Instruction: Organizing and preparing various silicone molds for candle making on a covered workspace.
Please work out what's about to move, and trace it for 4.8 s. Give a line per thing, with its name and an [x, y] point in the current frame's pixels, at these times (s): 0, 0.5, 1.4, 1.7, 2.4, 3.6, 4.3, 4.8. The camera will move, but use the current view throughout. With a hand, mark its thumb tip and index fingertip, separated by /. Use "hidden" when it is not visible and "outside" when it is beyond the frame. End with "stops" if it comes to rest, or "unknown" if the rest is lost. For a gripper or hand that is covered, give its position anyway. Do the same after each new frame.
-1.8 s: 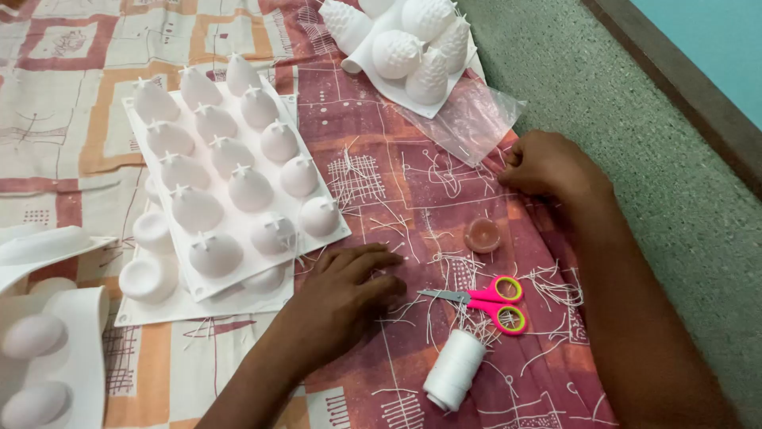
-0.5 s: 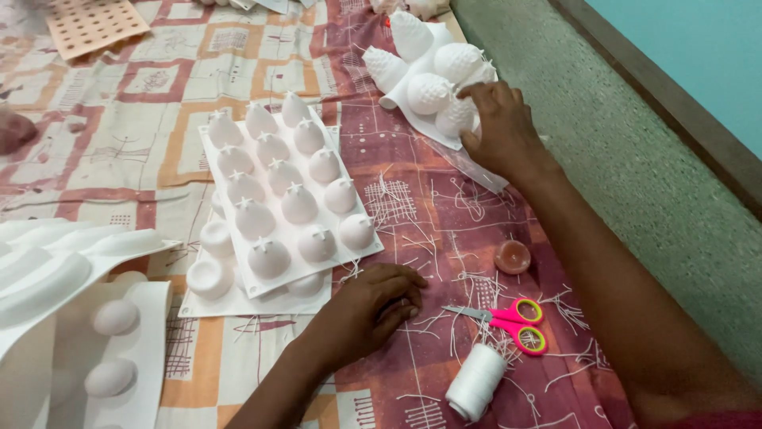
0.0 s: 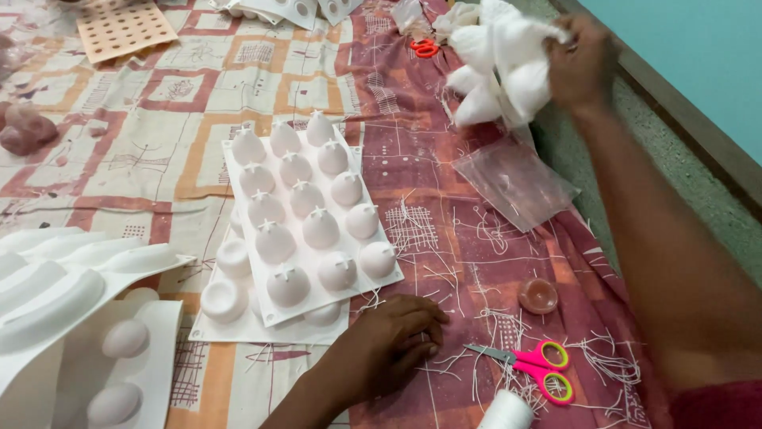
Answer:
white pinecone silicone mold: [506, 66] [508, 43] [482, 131] stops
white strawberry mold with wicks: [307, 214] [307, 214] [307, 214] [301, 204] [352, 106] [497, 123] [550, 176] [550, 176]
white mold with dented round cavities: [244, 292] [244, 292] [244, 292] [244, 292] [244, 292] [307, 218] [383, 184] [426, 164]
white thread spool: [506, 414] [506, 414] [506, 414] [506, 414] [506, 414] [506, 414] [523, 426] [541, 370]
left hand: [429, 353]/[432, 343] [429, 349]/[430, 342] [439, 344]/[438, 337] [436, 343]/[450, 325] [292, 224]/[291, 207] [294, 244]/[276, 228] unknown
right hand: [550, 40]/[554, 27] outside/[563, 18] [388, 209]/[383, 163] [304, 287]/[277, 219] [412, 141]/[396, 122] [502, 208]/[494, 194] outside/[504, 414] [533, 393]/[508, 345]

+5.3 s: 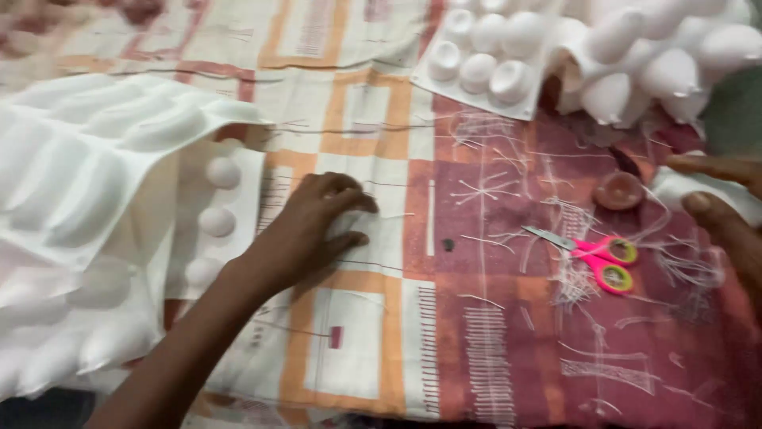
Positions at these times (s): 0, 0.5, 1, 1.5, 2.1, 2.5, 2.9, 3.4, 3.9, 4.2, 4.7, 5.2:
white thread spool: [649, 236] [750, 179] [720, 240] [753, 230] [746, 187] [613, 215] stops
patterned tablecloth: [393, 197] [393, 197] [407, 182] [422, 182] [418, 186] [434, 190] [443, 194] [400, 203] [431, 199] [417, 194] [387, 195] [387, 195]
left hand: [358, 234]/[362, 200] [492, 292]/[511, 271] [523, 360]/[537, 339] [469, 342]/[475, 334] [463, 336]/[466, 327] [457, 327]/[468, 316] [483, 306]/[495, 294] [506, 241]/[518, 228] [537, 336]/[545, 305] [551, 411]/[565, 382] [494, 375]/[515, 353] [455, 337]/[453, 269]

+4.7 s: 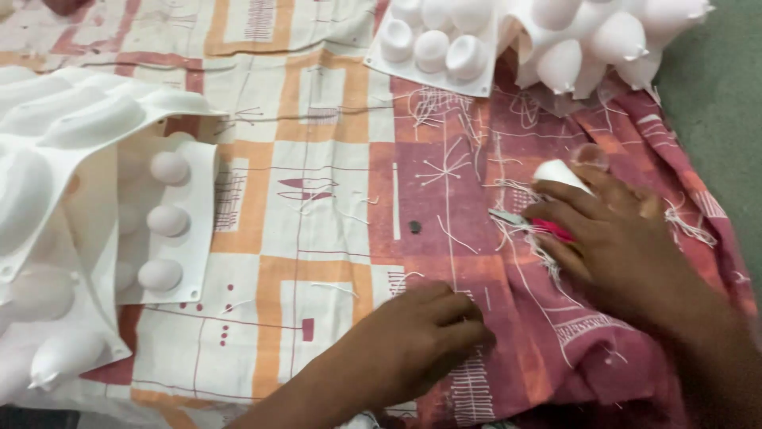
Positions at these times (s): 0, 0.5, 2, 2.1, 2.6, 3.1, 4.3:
white banana silicone mold: [71, 131] [71, 131] [14, 151] [2, 152] hidden hidden [344, 3]
white ball silicone mold: [167, 220] [167, 220] [167, 220] [172, 179] [195, 127] [235, 36] [331, 189]
white ball silicone mold: hidden hidden hidden hidden hidden outside [244, 176]
left hand: [463, 363]/[484, 338] [422, 326]/[417, 256] [175, 207]/[111, 161] [136, 182]/[116, 170] unknown
right hand: [533, 245]/[521, 212] [478, 222]/[463, 188] [486, 243]/[457, 197] [485, 242]/[456, 193] [494, 242]/[468, 196] [498, 238]/[473, 193] [491, 247]/[460, 198]

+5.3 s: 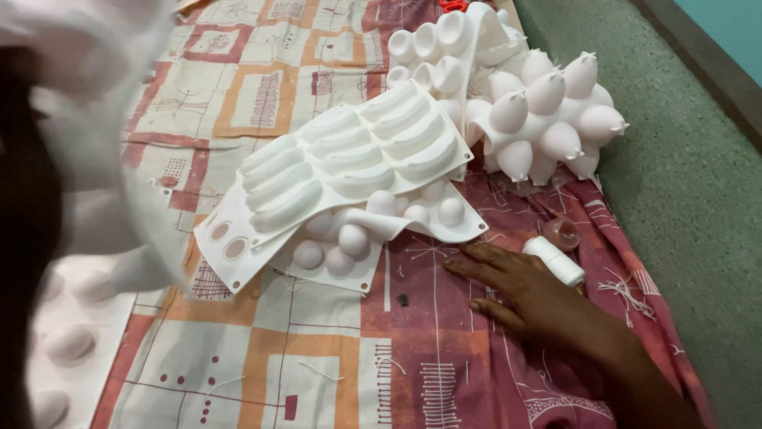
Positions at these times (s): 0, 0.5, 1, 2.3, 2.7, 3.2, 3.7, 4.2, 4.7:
white ball silicone mold: [256, 238] [256, 238] [256, 238] [270, 143] [265, 153] [237, 209] [204, 228] stops
white strawberry mold with wicks: [101, 131] [363, 185] [347, 188] [379, 165] [372, 177] [318, 196] [247, 229] stops
white egg-shaped silicone mold: [71, 334] [71, 334] [24, 292] outside [29, 280] [74, 262] [55, 267] [12, 274] [40, 130]
white egg-shaped silicone mold: hidden hidden hidden outside outside outside outside [84, 274] outside
left hand: [192, 135]/[179, 95] [362, 251]/[369, 196] [80, 289]/outside outside outside outside outside outside outside
right hand: [476, 306]/[448, 263] [479, 307]/[451, 261] [421, 275]/[398, 233] [317, 161]/[325, 125] [314, 164]/[319, 130] [283, 222]/[281, 181] [252, 240]/[219, 172] [257, 215]/[252, 185] [254, 201]/[242, 161]

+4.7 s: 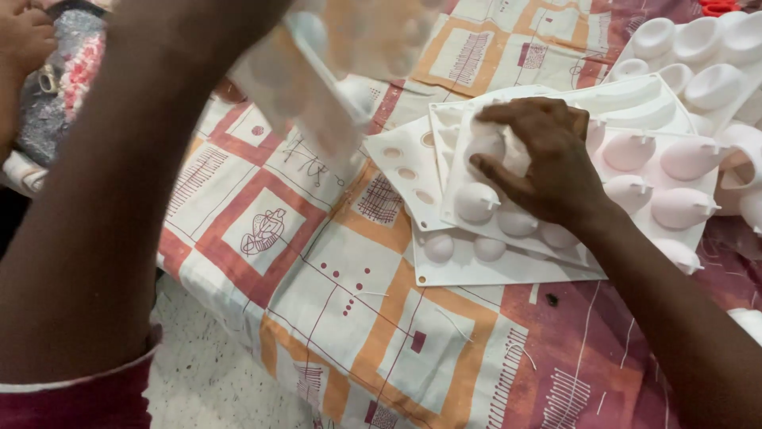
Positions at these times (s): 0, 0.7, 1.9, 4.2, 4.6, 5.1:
white banana silicone mold: [607, 101] [607, 101] [607, 101] [584, 152] [579, 149] [583, 174]
white strawberry mold with wicks: [583, 185] [583, 185] [583, 185] hidden [331, 153] [331, 153]
white egg-shaped silicone mold: [345, 42] [407, 98] [249, 105] [339, 242] stops
white egg-shaped silicone mold: [304, 107] [371, 140] [249, 207] [294, 261] stops
blue long-neck lighter: hidden [416, 169] [557, 75] stops
left hand: [285, 20]/outside [404, 213]/[420, 187] [169, 152]/[181, 129] unknown
right hand: [477, 161]/[485, 120] [456, 137]/[423, 114] [551, 175]/[551, 127] [535, 206]/[539, 179] [550, 211]/[552, 185] [583, 225]/[580, 195]

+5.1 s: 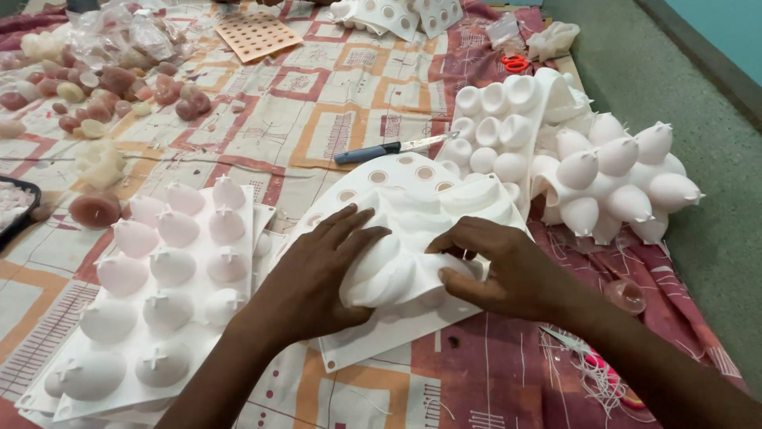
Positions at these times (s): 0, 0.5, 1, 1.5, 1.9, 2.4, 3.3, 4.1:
white banana silicone mold: [423, 238] [422, 264] [410, 275] [387, 199] [391, 187] [98, 186] [191, 313] [191, 313]
white ball silicone mold: [375, 188] [375, 188] [375, 188] [375, 188] [375, 188] [375, 188] [412, 171] hidden
left hand: [371, 321]/[385, 229] [321, 308]/[352, 280] [326, 306]/[362, 278] [324, 182]/[325, 161] [275, 148]/[268, 128] [74, 294]/[86, 250] [323, 228]/[318, 191] unknown
right hand: [447, 273]/[438, 247] [505, 310]/[470, 238] [500, 287]/[489, 245] [431, 257]/[422, 193] [468, 157]/[479, 134] [288, 121]/[288, 101] [469, 143]/[462, 132] [351, 150]/[350, 139]

